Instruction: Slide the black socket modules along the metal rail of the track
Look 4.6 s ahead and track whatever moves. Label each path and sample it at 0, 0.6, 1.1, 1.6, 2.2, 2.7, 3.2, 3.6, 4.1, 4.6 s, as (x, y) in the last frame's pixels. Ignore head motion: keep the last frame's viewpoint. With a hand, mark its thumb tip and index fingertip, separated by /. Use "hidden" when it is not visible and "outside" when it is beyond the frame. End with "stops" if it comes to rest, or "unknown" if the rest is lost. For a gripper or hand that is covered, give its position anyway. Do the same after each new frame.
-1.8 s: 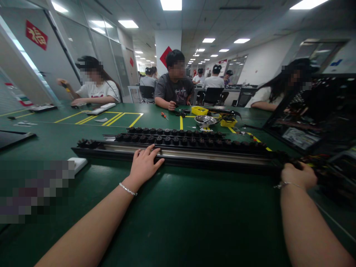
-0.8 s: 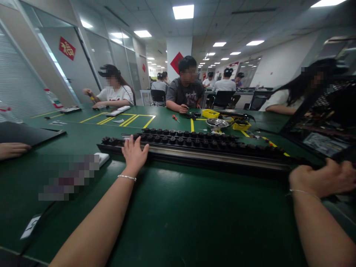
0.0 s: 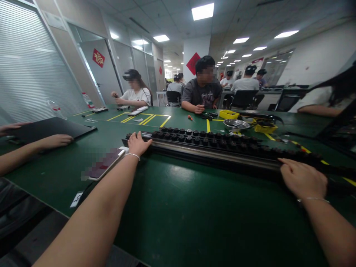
black round socket module: (137, 138) (136, 138) (138, 137) (144, 139) (144, 139) (145, 140) (146, 140) (147, 140) stops
left hand: (151, 140)/(138, 132) (149, 140)/(141, 133) (147, 140)/(138, 134) (147, 140)/(139, 134) (148, 140)/(140, 136) (148, 140)/(143, 137) (149, 141)/(145, 137) stops
right hand: (285, 163)/(279, 160) (281, 164)/(279, 159) (254, 161)/(249, 156) stops

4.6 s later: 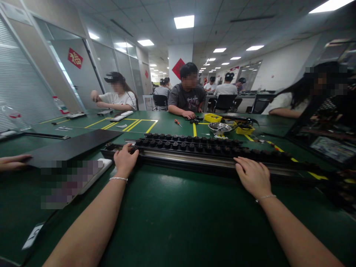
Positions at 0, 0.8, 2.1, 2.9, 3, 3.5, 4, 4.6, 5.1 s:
black round socket module: (132, 150) (134, 149) (139, 150) (142, 151) (142, 151) (145, 151) (147, 151) (149, 152) (151, 152)
left hand: (137, 150)/(131, 145) (140, 151)/(135, 144) (144, 151)/(139, 145) (147, 152)/(142, 146) (147, 152)/(143, 146) (149, 152)/(146, 147) (151, 152)/(148, 149) (152, 153)/(150, 149) (154, 153)/(151, 150)

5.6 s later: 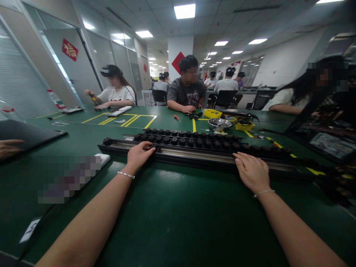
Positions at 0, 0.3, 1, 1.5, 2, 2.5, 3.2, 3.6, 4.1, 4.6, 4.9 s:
black round socket module: (151, 148) (151, 148) (155, 148) (162, 149) (162, 149) (164, 149) (165, 150) (168, 150) (171, 151) (173, 151) (174, 151)
left hand: (153, 149)/(151, 145) (154, 149)/(152, 145) (157, 150)/(155, 146) (161, 151)/(160, 146) (160, 152)/(160, 145) (160, 155)/(161, 150) (161, 157)/(162, 151) (162, 157)/(164, 151) (165, 158)/(167, 152) (167, 159)/(169, 152) (168, 160)/(171, 152)
right hand: (237, 159)/(233, 155) (237, 159)/(233, 155) (237, 159)/(233, 155) (237, 160)/(233, 155) (237, 160)/(233, 155) (232, 166)/(229, 161) (228, 169)/(225, 162) (227, 168)/(224, 161) (223, 167)/(220, 159) stops

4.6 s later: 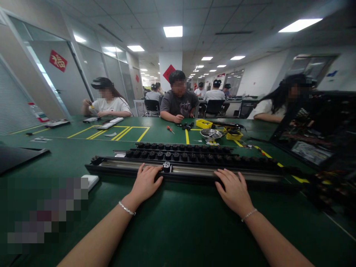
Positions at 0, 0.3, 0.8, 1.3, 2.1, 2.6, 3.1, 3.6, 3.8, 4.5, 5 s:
black round socket module: (167, 167) (169, 167) (170, 168) (171, 168) (172, 168) (175, 167) (176, 168) (180, 168) (181, 168) (186, 168) (188, 168)
right hand: (218, 182)/(214, 174) (217, 182)/(214, 173) (213, 184)/(209, 173) (182, 179)/(176, 172) (182, 180)/(175, 173) (185, 180)/(178, 173) (187, 181)/(180, 173) (191, 180)/(183, 173) (191, 181)/(184, 173) (198, 185)/(190, 174) (200, 183)/(191, 174)

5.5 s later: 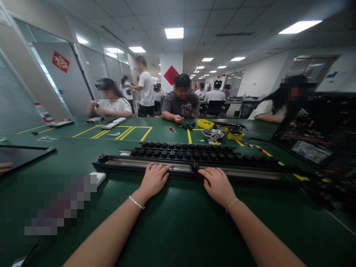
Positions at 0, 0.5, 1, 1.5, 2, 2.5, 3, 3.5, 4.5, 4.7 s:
black round socket module: (195, 167) (197, 167) (201, 168) (204, 168) (206, 168) (209, 167) (213, 170) (218, 170) (221, 170) (223, 170)
right hand: (207, 179)/(198, 172) (209, 179)/(201, 172) (213, 178)/(205, 173) (214, 177)/(207, 173) (215, 177)/(208, 173) (215, 176)/(212, 174) (209, 168)/(210, 164) (214, 169)/(215, 164) (218, 169)/(218, 165) (219, 169)/(220, 165)

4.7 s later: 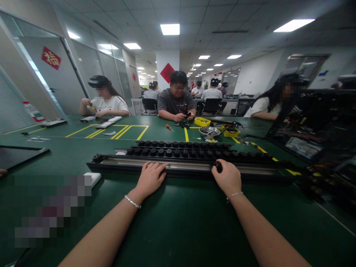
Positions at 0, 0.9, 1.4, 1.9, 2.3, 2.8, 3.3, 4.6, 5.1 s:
black round socket module: (219, 167) (224, 167) (226, 166) (229, 166) (231, 166) (234, 166) (236, 166) (239, 166) (242, 166)
right hand: (216, 166)/(216, 162) (221, 167)/(221, 162) (223, 168)/(223, 162) (226, 168)/(227, 163) (228, 168)/(227, 162) (231, 168)/(231, 161) (233, 169)/(234, 161) (235, 169)/(237, 159) (238, 169)/(240, 160)

